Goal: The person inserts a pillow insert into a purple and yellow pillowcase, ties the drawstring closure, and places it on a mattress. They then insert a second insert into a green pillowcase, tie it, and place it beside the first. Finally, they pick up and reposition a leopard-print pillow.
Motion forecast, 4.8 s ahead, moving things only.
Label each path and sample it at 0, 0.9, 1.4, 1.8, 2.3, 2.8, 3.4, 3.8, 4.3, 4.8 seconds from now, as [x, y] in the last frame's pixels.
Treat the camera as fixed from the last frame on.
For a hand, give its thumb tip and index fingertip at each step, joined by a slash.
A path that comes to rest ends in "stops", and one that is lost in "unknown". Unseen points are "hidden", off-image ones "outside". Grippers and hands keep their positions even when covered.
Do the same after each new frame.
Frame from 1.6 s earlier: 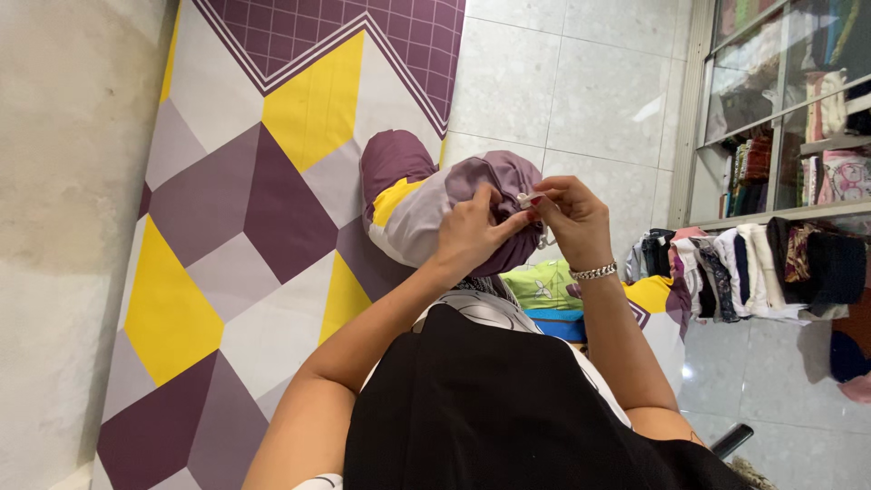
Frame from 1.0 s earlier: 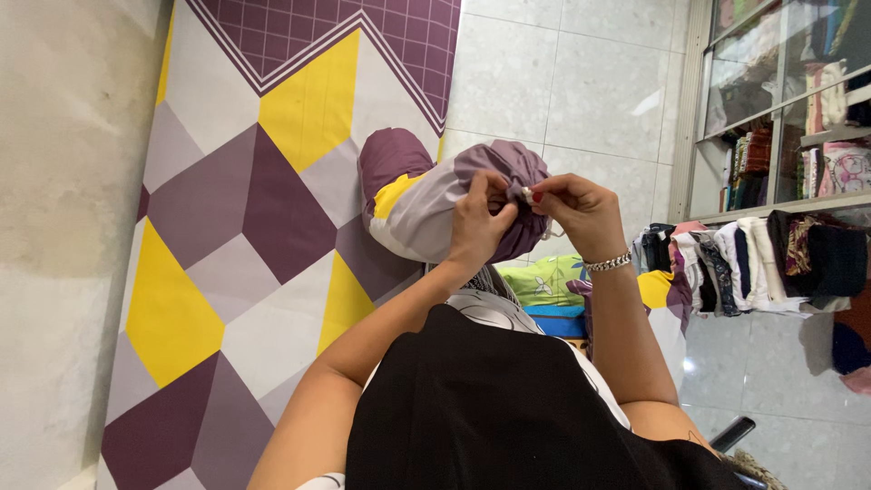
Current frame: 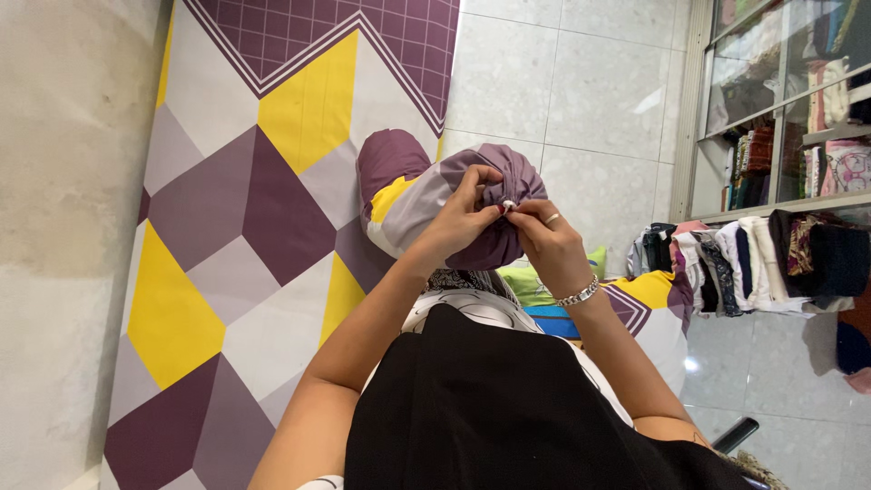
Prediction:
left hand: [500, 210]/[500, 181] [491, 200]/[479, 177] [474, 197]/[469, 172] [476, 197]/[465, 173] [475, 207]/[470, 181] [484, 198]/[473, 176] [483, 185]/[471, 171] [487, 188]/[475, 175] [480, 191]/[471, 176] [482, 197]/[473, 182]
right hand: [516, 224]/[511, 213] [503, 204]/[508, 197] [496, 227]/[485, 202] [494, 221]/[488, 203] [487, 208]/[488, 188] [494, 191]/[505, 177] [507, 212]/[522, 203] [521, 204]/[523, 195] [500, 211]/[492, 198] [498, 207]/[498, 200]

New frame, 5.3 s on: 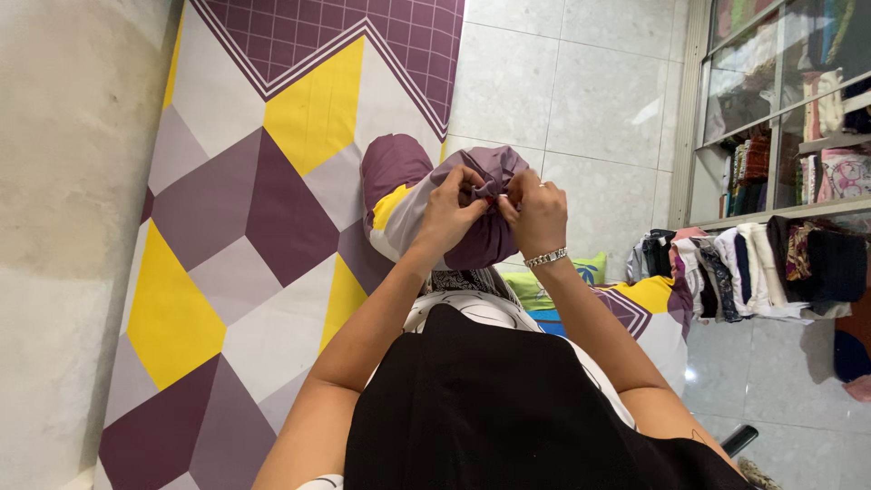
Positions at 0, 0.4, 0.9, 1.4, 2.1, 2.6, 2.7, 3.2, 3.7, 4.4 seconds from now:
right hand: [502, 199]/[509, 189] [504, 220]/[500, 205] [520, 223]/[526, 214] [508, 203]/[511, 199] [503, 232]/[501, 208] [512, 221]/[507, 201] [509, 226]/[503, 203] [507, 220]/[509, 204] [504, 226]/[503, 208] [491, 224]/[529, 186]

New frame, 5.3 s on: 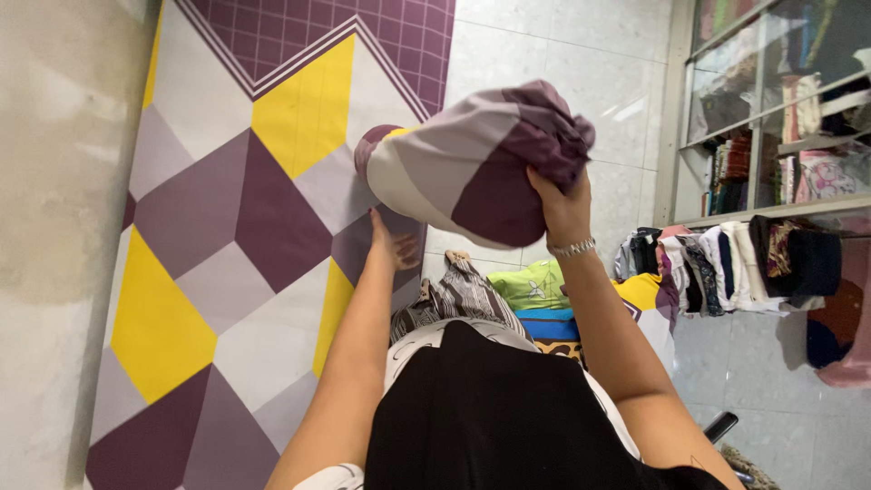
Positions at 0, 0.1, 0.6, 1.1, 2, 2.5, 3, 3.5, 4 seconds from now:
purple and yellow bolster: [442, 170] [448, 179] [488, 171] [534, 178] [478, 155] [455, 137] [445, 189] [435, 217] [438, 218]
left hand: [381, 211]/[411, 231] [395, 195]/[423, 212] [473, 136]/[470, 146] [525, 239]/[505, 241] [430, 100]/[429, 87] [398, 174]/[384, 128] [388, 209]/[378, 173] [435, 191]/[425, 188] [442, 195]/[440, 193]
right hand: [533, 172]/[551, 144] [548, 199]/[563, 168] [587, 289]/[597, 282] [588, 132]/[579, 146] [510, 190]/[502, 181] [507, 157]/[489, 153] [516, 174]/[513, 154] [482, 226]/[483, 221] [481, 212]/[487, 206]

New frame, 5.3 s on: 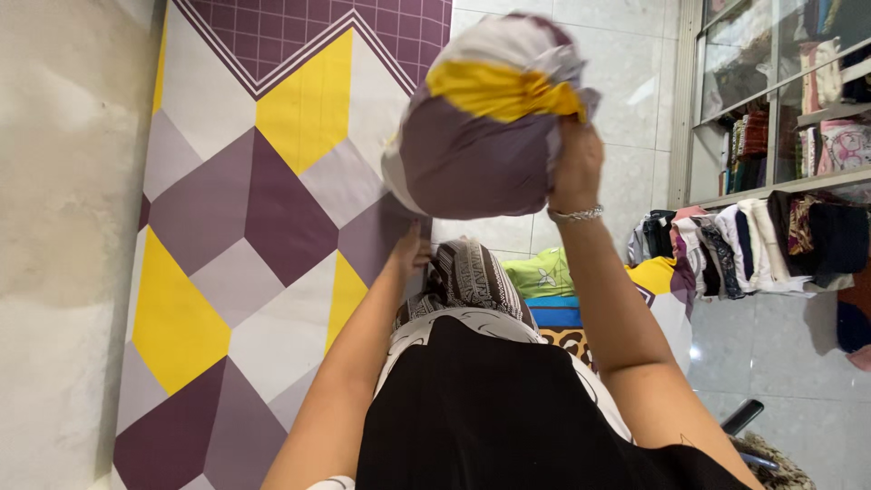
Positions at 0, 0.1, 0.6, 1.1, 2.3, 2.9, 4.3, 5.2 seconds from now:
purple and yellow bolster: [470, 143] [476, 138] [455, 148] [283, 154] [287, 165] stops
purple and yellow pillow: [664, 313] [664, 313] [664, 313] [664, 313] [664, 313] [664, 313] [615, 299] [496, 148]
left hand: [412, 217]/[430, 241] [415, 208]/[446, 231] [388, 145]/[393, 145] [332, 159]/[315, 152] [508, 288]/[503, 273] [522, 303]/[515, 293] [624, 260]/[621, 271] [521, 246]/[520, 250]
right hand: [571, 118]/[555, 114] [590, 122]/[576, 110] [639, 181]/[625, 170] [477, 257]/[474, 265] [569, 377]/[570, 378] [574, 398]/[566, 399] [550, 357]/[543, 358] [554, 362]/[552, 365]

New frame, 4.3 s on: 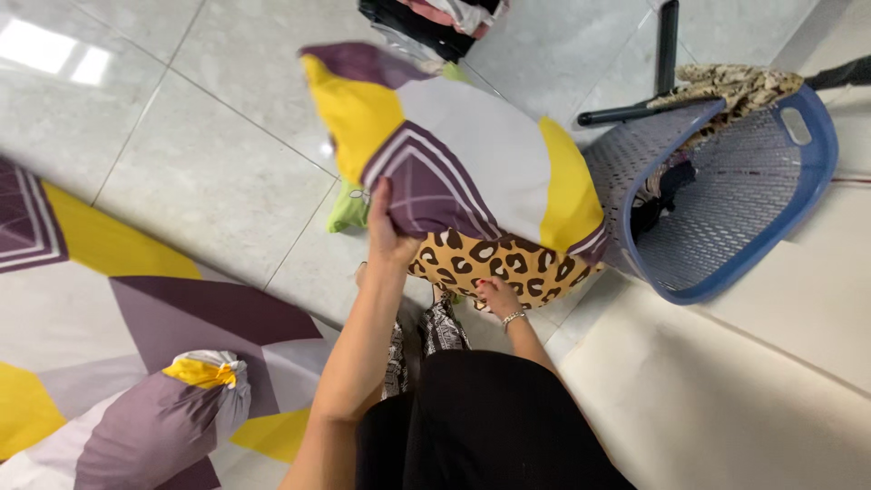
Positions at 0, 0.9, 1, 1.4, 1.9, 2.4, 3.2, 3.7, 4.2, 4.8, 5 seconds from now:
purple and yellow pillow: [456, 157] [182, 132] stops
leopard-print pillow: [504, 265] [504, 265] [504, 265] [461, 238] [428, 220] [312, 127] [341, 142] [291, 111] [243, 144] stops
bolster in light green cover: hidden [472, 162] [472, 162] [472, 162] [472, 162] [472, 162] [497, 171] [493, 156] [503, 279] [558, 471] [584, 416]
left hand: [381, 177]/[404, 172] [322, 236]/[330, 233] [327, 245]/[334, 243] [336, 244]/[343, 241] [277, 220]/[283, 216] [257, 163]/[259, 157] [347, 174]/[337, 154] [348, 186]/[341, 176] [369, 195]/[375, 185] [459, 271]/[460, 262] [473, 282]/[476, 258]
right hand: [480, 283]/[478, 284] [493, 263]/[496, 261] [495, 249]/[503, 247] [462, 269]/[486, 249] [415, 223]/[419, 220] [404, 138]/[413, 133] [453, 142]/[443, 129] [484, 147]/[487, 137] [534, 218]/[525, 213] [596, 328]/[592, 322] [647, 260]/[659, 248]

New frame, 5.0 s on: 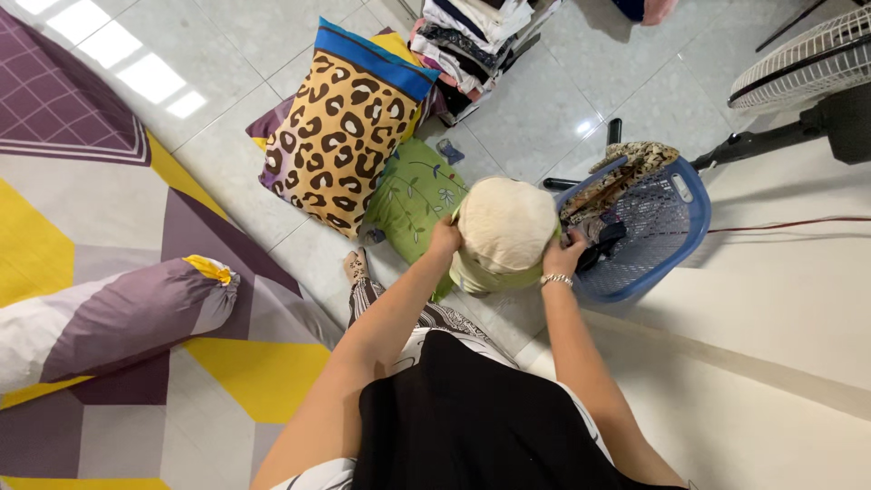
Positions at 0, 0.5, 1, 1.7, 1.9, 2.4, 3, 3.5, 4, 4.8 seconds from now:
bolster in light green cover: [501, 242] [452, 175] [197, 164] [78, 214] outside outside [102, 217] [77, 230] outside outside
left hand: [456, 227]/[461, 218] [392, 131]/[386, 132] [194, 102]/[200, 106] [120, 163]/[125, 165] [99, 171]/[103, 170] [67, 193]/[64, 194] [175, 149]/[169, 141] [118, 155]/[116, 143] [18, 142]/[15, 133] [35, 205]/[34, 199]
right hand: [555, 230]/[563, 229] [532, 125]/[527, 128] [364, 72]/[357, 72] [283, 83]/[286, 78] [256, 67]/[259, 54] [240, 84]/[254, 85] [241, 123]/[259, 116] [297, 249]/[272, 226] [239, 123]/[223, 118] [232, 129]/[224, 123]

